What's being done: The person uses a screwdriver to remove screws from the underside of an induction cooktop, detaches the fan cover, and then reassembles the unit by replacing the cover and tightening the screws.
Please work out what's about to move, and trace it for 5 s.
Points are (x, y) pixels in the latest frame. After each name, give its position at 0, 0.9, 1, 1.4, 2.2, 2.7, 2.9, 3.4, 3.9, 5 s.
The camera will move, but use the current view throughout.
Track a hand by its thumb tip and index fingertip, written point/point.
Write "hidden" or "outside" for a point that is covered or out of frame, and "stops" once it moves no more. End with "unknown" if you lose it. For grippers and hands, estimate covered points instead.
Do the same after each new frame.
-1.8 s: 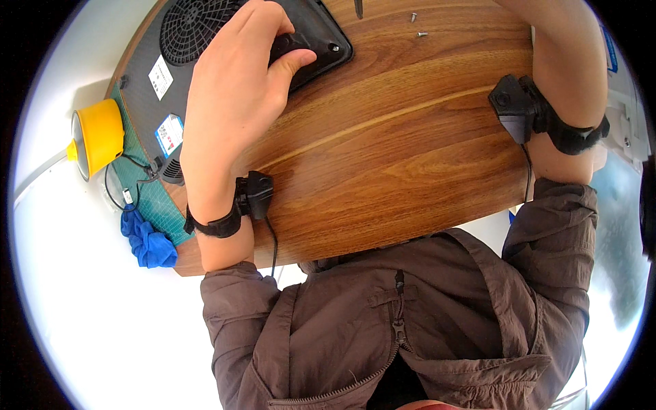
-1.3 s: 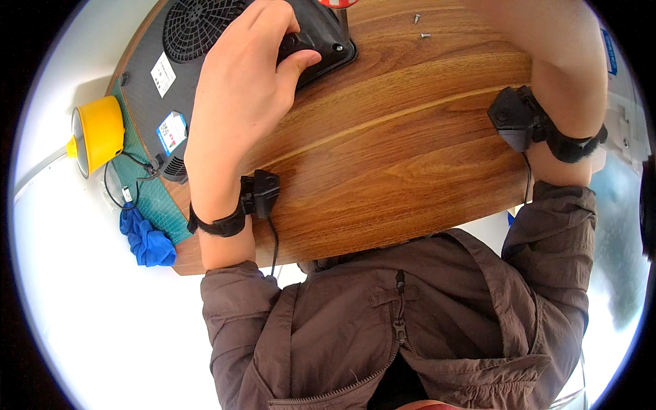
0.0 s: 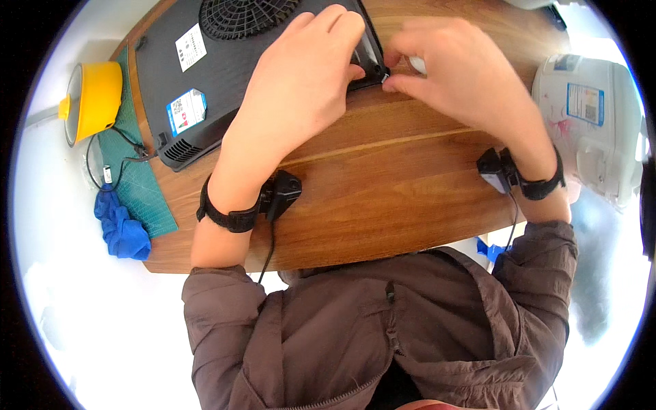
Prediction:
red and white flag-pattern screwdriver: (417, 65) (409, 92) (413, 91) (492, 58) (474, 37) (486, 21) (494, 18) (518, 21) (516, 22) (519, 27)
small silver screw: (384, 78) (372, 95) (374, 93) (375, 91) (377, 83) (414, 70) (425, 60) (446, 41) (447, 46) (432, 135)
right hand: (399, 76)/(403, 58) (387, 92)/(390, 84) (390, 87)/(393, 79) (560, 48)/(536, 14) (543, 22)/(532, 2) outside outside unknown

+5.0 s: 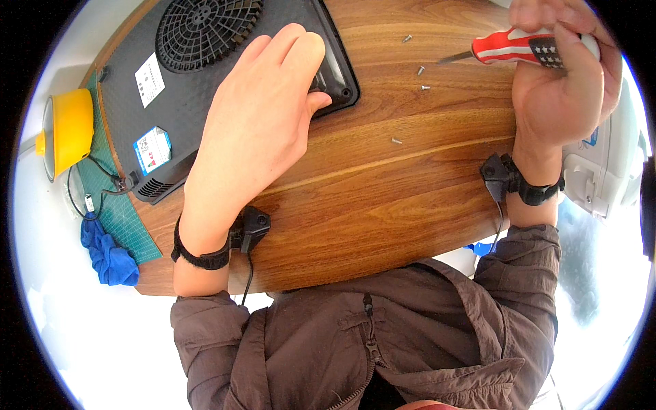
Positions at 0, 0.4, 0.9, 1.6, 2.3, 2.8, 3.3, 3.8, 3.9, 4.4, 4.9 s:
red and white flag-pattern screwdriver: (515, 46) (527, 88) (444, 50) (434, 63) (418, 57) (398, 97) (469, 88) (468, 84) (468, 84) (394, 104) (400, 105)
small silver screw: (420, 70) (420, 70) (420, 70) hidden hidden hidden hidden hidden hidden (344, 94) (344, 93)
right hand: (574, 34)/(570, 18) (500, 24)/(496, 11) (432, 53)/(432, 49) (423, 70)/(426, 61) (417, 63)/(416, 56) (370, 95)/(372, 91) (360, 103)/(361, 99) (358, 101)/(362, 97) (359, 102)/(362, 99) (373, 98)/(360, 93) (385, 101)/(361, 96)

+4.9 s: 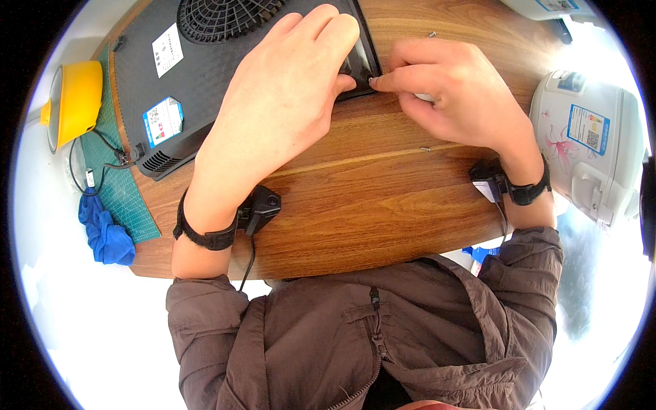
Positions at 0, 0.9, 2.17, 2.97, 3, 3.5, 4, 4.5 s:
red and white flag-pattern screwdriver: (423, 97) (438, 84) (476, 46) (429, 21) (432, 23) (424, 31) (357, 13) (420, 25)
small silver screw: (370, 79) (372, 79) (358, 76) hidden hidden hidden hidden (400, 78)
left hand: (342, 80)/(345, 51) (344, 79)/(346, 52) (346, 75)/(348, 53) (343, 75)/(344, 52) (343, 75)/(345, 52) (334, 75)/(339, 52) (328, 81)/(336, 48) (348, 72)/(355, 41)
right hand: (408, 92)/(385, 84) (415, 68)/(390, 59) (519, 57)/(510, 25) (476, 37)/(459, 9) (478, 37)/(461, 9) (482, 38)/(465, 10) (420, 31)/(399, 7) (441, 56)/(421, 28)

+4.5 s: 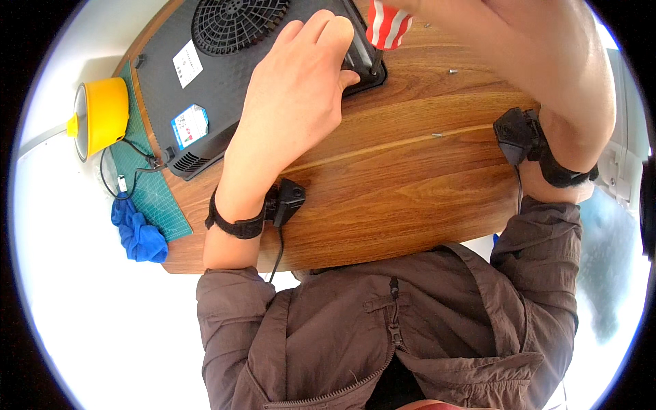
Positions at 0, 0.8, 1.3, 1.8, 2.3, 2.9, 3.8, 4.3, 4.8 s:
red and white flag-pattern screwdriver: (390, 20) (369, 32) (389, 15) (372, 38) (378, 27) (398, 16) (411, 45) outside (505, 100)
left hand: (350, 72)/(351, 43) (335, 78)/(332, 71) (326, 78)/(324, 70) (329, 87)/(326, 71) (352, 74)/(350, 52) (367, 74)/(332, 70) (366, 72)/(348, 63) (356, 71)/(323, 60) (193, 112)/(174, 90)
right hand: (413, 44)/(392, 24) (414, 86)/(397, 66) (408, 66)/(389, 47) (406, 89)/(392, 70) (440, 70)/(422, 49) (419, 7)/outside (393, 49)/(453, 8) unknown

